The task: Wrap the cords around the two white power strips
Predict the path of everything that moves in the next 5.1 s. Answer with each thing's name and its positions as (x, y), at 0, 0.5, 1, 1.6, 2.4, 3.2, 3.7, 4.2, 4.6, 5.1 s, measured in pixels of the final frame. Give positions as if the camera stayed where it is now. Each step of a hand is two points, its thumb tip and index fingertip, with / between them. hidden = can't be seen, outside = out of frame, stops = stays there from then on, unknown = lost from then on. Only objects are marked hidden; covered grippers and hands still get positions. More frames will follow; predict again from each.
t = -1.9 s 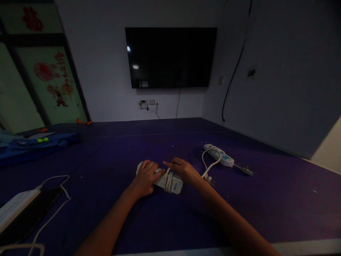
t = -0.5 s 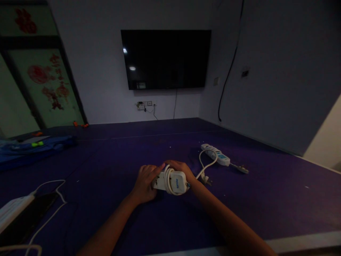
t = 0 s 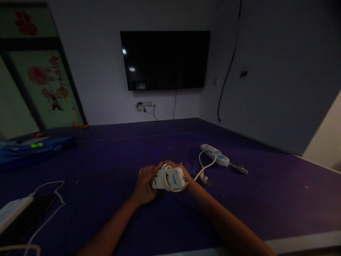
white power strip with white cord: (166, 178) (161, 173) (143, 161) (147, 164) (155, 178) (158, 184) (163, 192) (163, 178) (152, 164) (140, 166)
left hand: (158, 187)/(162, 164) (153, 184)/(154, 159) (143, 174)/(136, 156) (143, 174)/(141, 156) (159, 194)/(160, 166) (164, 203)/(161, 175) (166, 210)/(165, 179) (167, 196)/(155, 161) (154, 169)/(146, 157) (139, 158)/(140, 158)

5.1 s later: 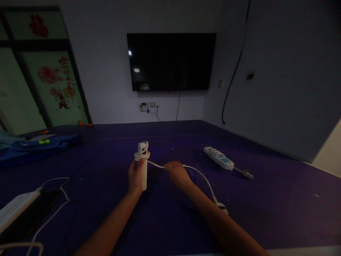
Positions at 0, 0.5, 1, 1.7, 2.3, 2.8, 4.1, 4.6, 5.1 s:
white power strip with white cord: (143, 166) (148, 162) (151, 169) (156, 177) (157, 175) (171, 198) (129, 157) (137, 162) (144, 164)
left hand: (142, 158)/(143, 158) (152, 164)/(143, 160) (157, 172)/(149, 158) (163, 189)/(157, 165) (162, 189)/(157, 165) (174, 217)/(175, 182) (135, 157)/(128, 157) (140, 159)/(134, 159) (150, 165)/(141, 162)
right hand: (166, 170)/(163, 170) (164, 171)/(162, 170) (164, 176)/(161, 175) (162, 184)/(161, 172) (185, 158)/(180, 152) (179, 162)/(172, 155) (167, 172)/(167, 171) (167, 171)/(166, 169) (160, 180)/(160, 178)

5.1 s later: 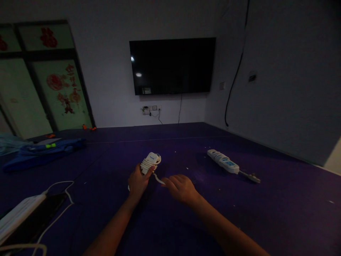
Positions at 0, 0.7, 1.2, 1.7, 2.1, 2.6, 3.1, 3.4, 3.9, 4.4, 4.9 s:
white power strip with white cord: (147, 168) (167, 190) (172, 196) (163, 173) (158, 167) (160, 168) (163, 169) (165, 169) (161, 166) (156, 163) (162, 167)
left hand: (153, 168)/(144, 165) (178, 215)/(171, 177) (177, 219)/(169, 168) (168, 182)/(158, 165) (162, 171)/(155, 167) (164, 171)/(156, 165) (160, 172)/(157, 162) (166, 177)/(159, 163) (163, 174)/(153, 162) (160, 173)/(150, 162) (166, 178)/(157, 169)
right hand: (164, 184)/(164, 182) (172, 175)/(171, 174) (170, 174)/(170, 178) (166, 178)/(164, 178) (161, 181)/(161, 187) (161, 181)/(158, 180) (167, 174)/(165, 174) (171, 170)/(170, 166) (172, 169)/(179, 156) (167, 178)/(171, 160) (166, 177)/(169, 163)

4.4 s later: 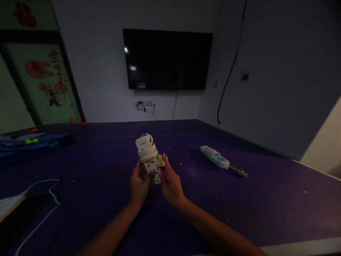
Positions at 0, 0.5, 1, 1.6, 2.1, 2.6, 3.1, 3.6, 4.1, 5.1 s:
white power strip with white cord: (150, 159) (156, 163) (165, 153) (200, 155) stops
left hand: (154, 170)/(143, 158) (159, 174)/(151, 165) (162, 176)/(152, 159) (159, 176)/(154, 162) (160, 176)/(156, 164) (161, 178)/(158, 165) (162, 179)/(161, 167) (162, 180)/(161, 168) (162, 180)/(162, 169) (162, 181)/(164, 170)
right hand: (160, 175)/(165, 157) (160, 174)/(163, 159) (172, 164)/(167, 156) (200, 161)/(192, 154) (197, 161)/(192, 157) (200, 161)/(192, 158) (200, 162)/(192, 156) (203, 162)/(193, 155) (201, 163)/(193, 156) (203, 163)/(194, 152)

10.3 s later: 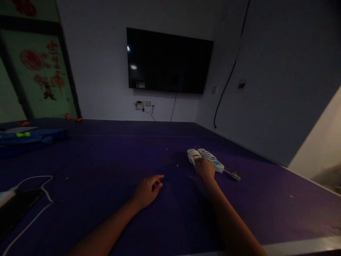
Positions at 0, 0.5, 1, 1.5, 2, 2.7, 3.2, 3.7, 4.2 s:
left hand: (161, 184)/(165, 177) (161, 184)/(164, 178) (161, 184)/(164, 178) (155, 173)/(153, 164) (150, 171)/(163, 173) (157, 177)/(165, 176) (139, 162)/(156, 166) (130, 159)/(144, 160) (132, 161)/(145, 161)
right hand: (196, 160)/(197, 162) (196, 160)/(198, 163) (195, 160)/(196, 162) (194, 156)/(195, 153) (140, 209)/(139, 182) (137, 210)/(145, 189) (161, 171)/(159, 163) (166, 168)/(163, 163) (164, 170)/(161, 166)

